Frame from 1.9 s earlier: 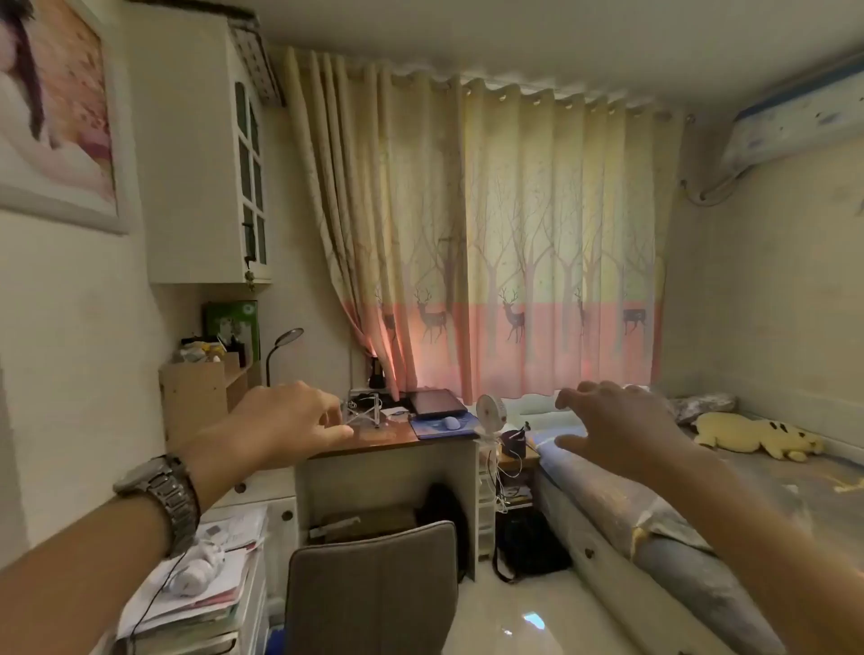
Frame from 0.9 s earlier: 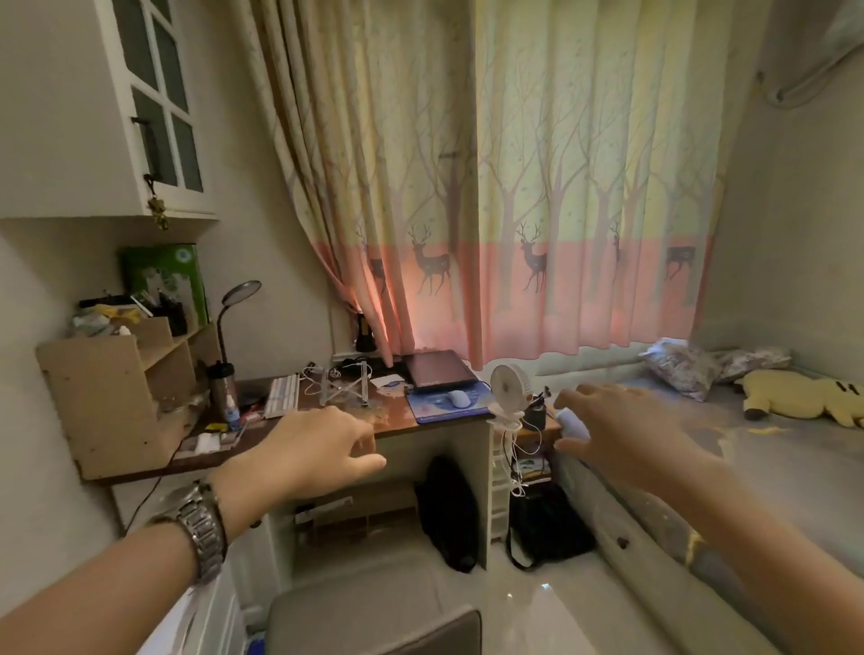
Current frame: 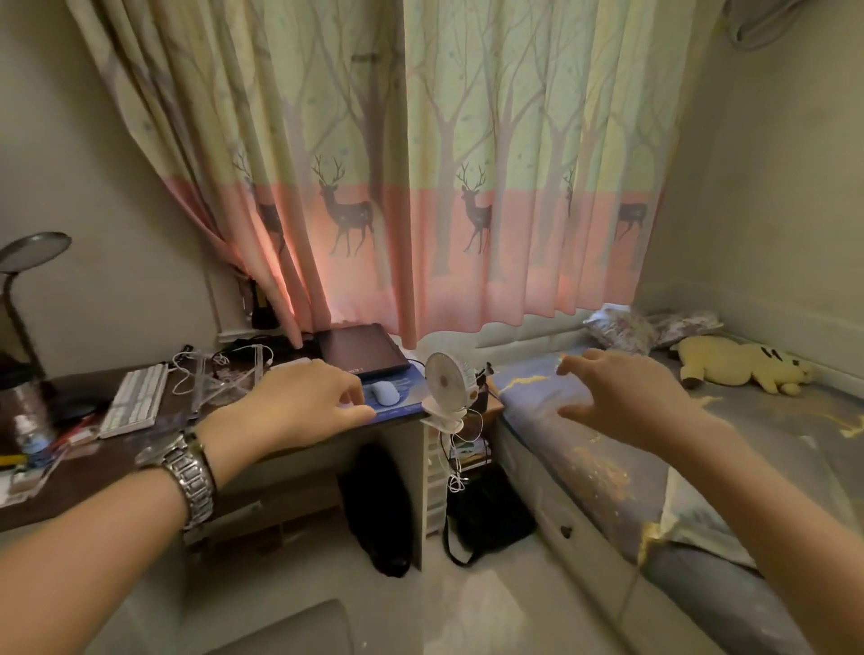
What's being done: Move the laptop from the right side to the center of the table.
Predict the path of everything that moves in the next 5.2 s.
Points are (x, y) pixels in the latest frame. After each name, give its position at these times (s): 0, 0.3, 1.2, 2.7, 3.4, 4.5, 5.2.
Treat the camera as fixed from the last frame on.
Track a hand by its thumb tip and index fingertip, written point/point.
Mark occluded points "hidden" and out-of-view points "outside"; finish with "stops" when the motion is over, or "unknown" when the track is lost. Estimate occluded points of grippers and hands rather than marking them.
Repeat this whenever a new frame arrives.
left hand: (380, 405)/(366, 403) (428, 371)/(410, 372) (356, 335)/(341, 339) (317, 312)/(315, 314) (339, 336)/(350, 324) (343, 341)/(363, 326) (349, 339)/(365, 328)
right hand: (549, 399)/(550, 362) (570, 359)/(564, 335) (455, 335)/(456, 323) (365, 324)/(377, 318) (354, 361)/(389, 353) stops

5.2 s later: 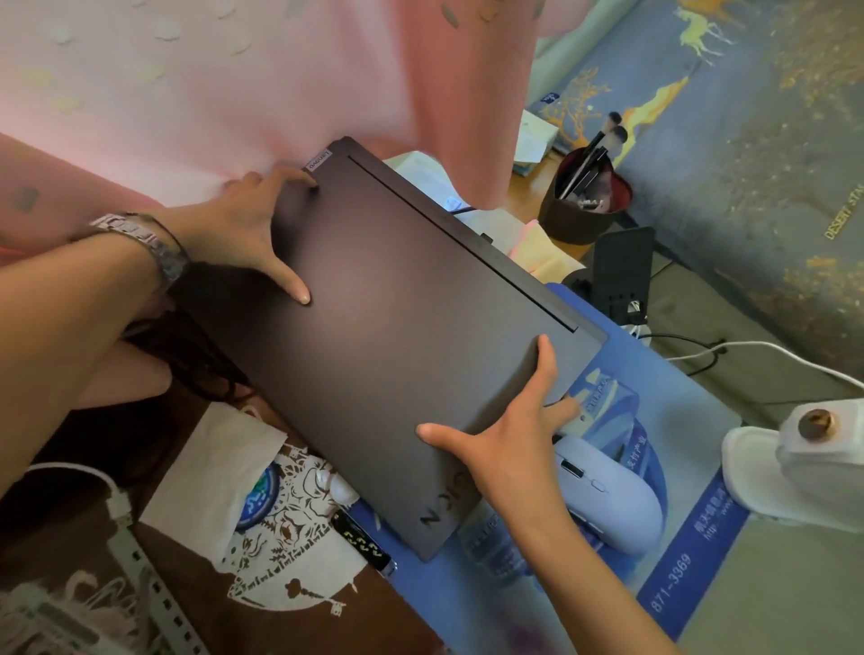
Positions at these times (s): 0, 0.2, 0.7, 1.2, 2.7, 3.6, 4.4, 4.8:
dark gray Legion laptop: (396, 338) (400, 340) (403, 355) (461, 374) outside outside outside outside
left hand: (319, 297)/(318, 192) (327, 274)/(289, 201) (314, 286)/(301, 208) (308, 346)/(277, 198) unknown
right hand: (416, 434)/(535, 329) (416, 437)/(541, 327) (443, 456)/(560, 325) (578, 471)/(662, 251) outside outside outside/(75, 567) outside/(51, 587)

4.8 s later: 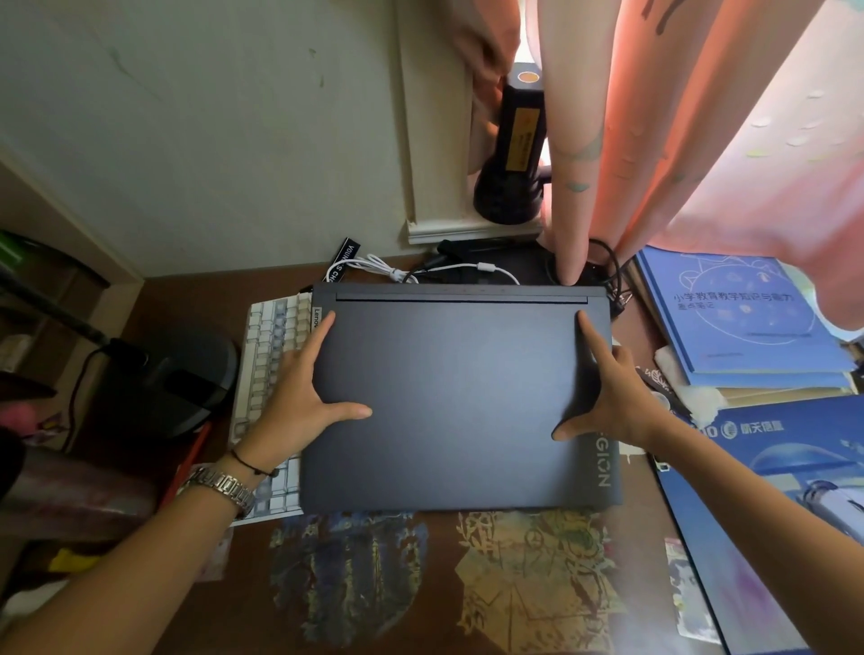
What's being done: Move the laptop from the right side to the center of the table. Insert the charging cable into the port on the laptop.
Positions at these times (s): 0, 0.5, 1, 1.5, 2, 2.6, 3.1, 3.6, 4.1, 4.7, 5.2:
white USB cable: (400, 274) (400, 274) (400, 274) (400, 274) (400, 274) (400, 274) (400, 274) (400, 274) (400, 274) (457, 270) (473, 287)
left hand: (372, 406)/(333, 310) (382, 420)/(337, 326) (384, 419)/(338, 321) (386, 413)/(342, 319) (386, 415)/(342, 322) (387, 414)/(348, 316) (388, 410)/(350, 313) (386, 407)/(351, 316) (377, 300)/(371, 281) (469, 250)/(471, 241) (495, 273)/(500, 263)
right hand: (547, 438)/(576, 308) (558, 436)/(579, 304) (559, 438)/(581, 306) (564, 439)/(590, 309) (560, 439)/(590, 311) (565, 444)/(606, 317) (562, 445)/(603, 319) (572, 438)/(601, 318) (611, 289)/(607, 254) (540, 273)/(533, 255) (542, 285)/(530, 260)

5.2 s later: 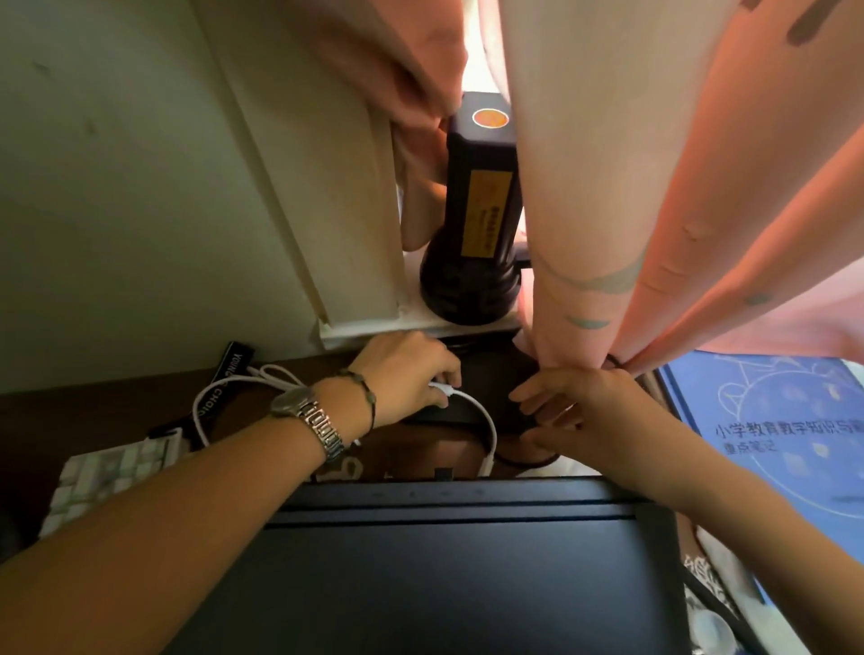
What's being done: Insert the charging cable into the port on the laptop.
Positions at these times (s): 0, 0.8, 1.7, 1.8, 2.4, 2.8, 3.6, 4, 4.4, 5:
white USB cable: (429, 388) (440, 361) (350, 392) (349, 394) (349, 396) (348, 396) (337, 394) (315, 395) (306, 405) (306, 405)
black charging cable with red tie: (342, 406) (342, 406) (342, 406) (342, 406) (342, 406) (342, 406) (316, 412) (287, 395) (293, 372) (303, 387)
left hand: (454, 398)/(462, 378) (442, 371)/(446, 360) (457, 541)/(461, 463) (458, 541)/(461, 463) (459, 537)/(463, 466) (459, 536)/(466, 466) (316, 454)/(310, 444) (289, 400)/(298, 393) (296, 349)/(308, 341) (293, 343)/(305, 325)
right hand: (525, 442)/(505, 396) (487, 434)/(475, 380) (473, 452)/(463, 396) (470, 451)/(461, 396) (465, 462)/(448, 402) (461, 467)/(447, 405) (421, 418)/(405, 385) (373, 427)/(356, 395) (315, 430)/(312, 374) (296, 437)/(298, 387)

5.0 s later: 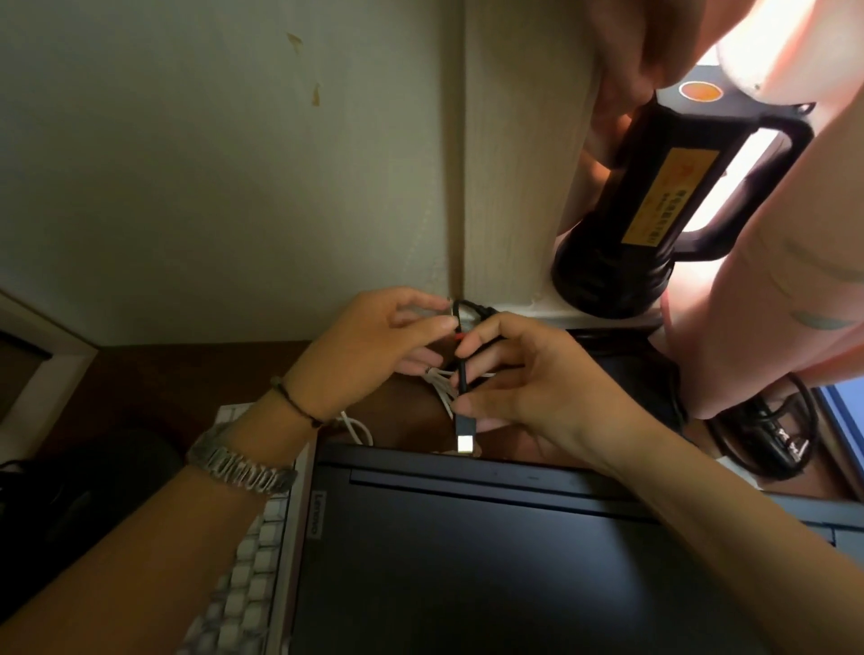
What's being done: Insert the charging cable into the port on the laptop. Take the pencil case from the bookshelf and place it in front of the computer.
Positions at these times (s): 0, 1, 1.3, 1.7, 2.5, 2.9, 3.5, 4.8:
black charging cable with red tie: (460, 362) (506, 383) (498, 384) (495, 387) stops
left hand: (452, 318)/(453, 303) (467, 526)/(457, 458) (467, 528)/(459, 459) (467, 526)/(459, 460) (428, 473)/(429, 412) (82, 488)/(91, 276) unknown
right hand: (455, 410)/(456, 362) (491, 425)/(488, 372) (486, 429)/(479, 370) (485, 436)/(478, 377) (598, 416)/(599, 375) unknown

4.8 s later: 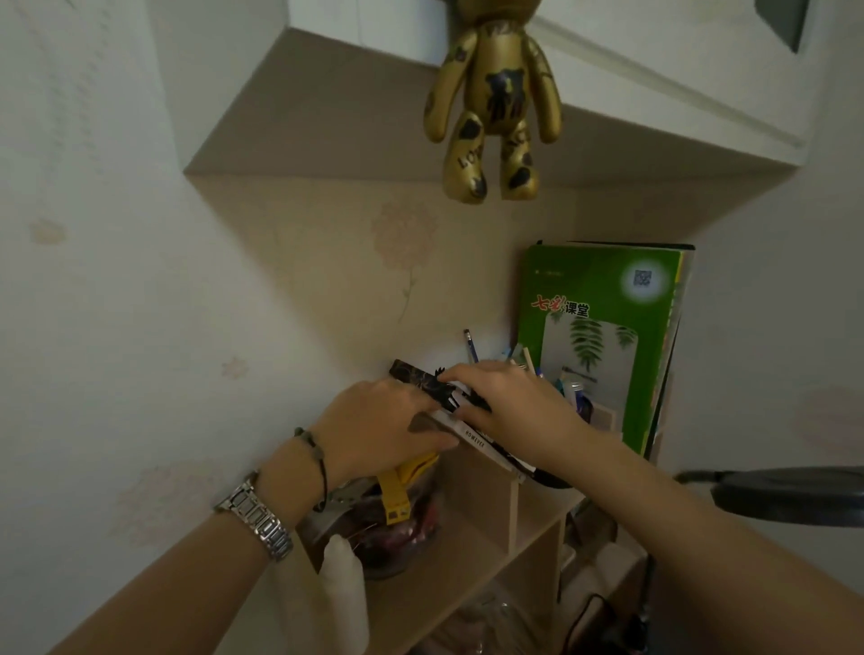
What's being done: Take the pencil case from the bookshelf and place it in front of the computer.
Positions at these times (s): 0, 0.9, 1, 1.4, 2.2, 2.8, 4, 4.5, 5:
navy crane-patterned pencil case: (452, 398) (491, 404) (490, 405) (497, 394) outside hidden hidden hidden hidden
left hand: (461, 435)/(449, 416) (465, 411)/(453, 391) (465, 412)/(451, 398) (466, 411)/(450, 405) outside/(863, 476) outside unknown
right hand: (452, 405)/(439, 373) (481, 367)/(466, 342) (481, 372)/(462, 342) (499, 361)/(482, 323) outside unknown

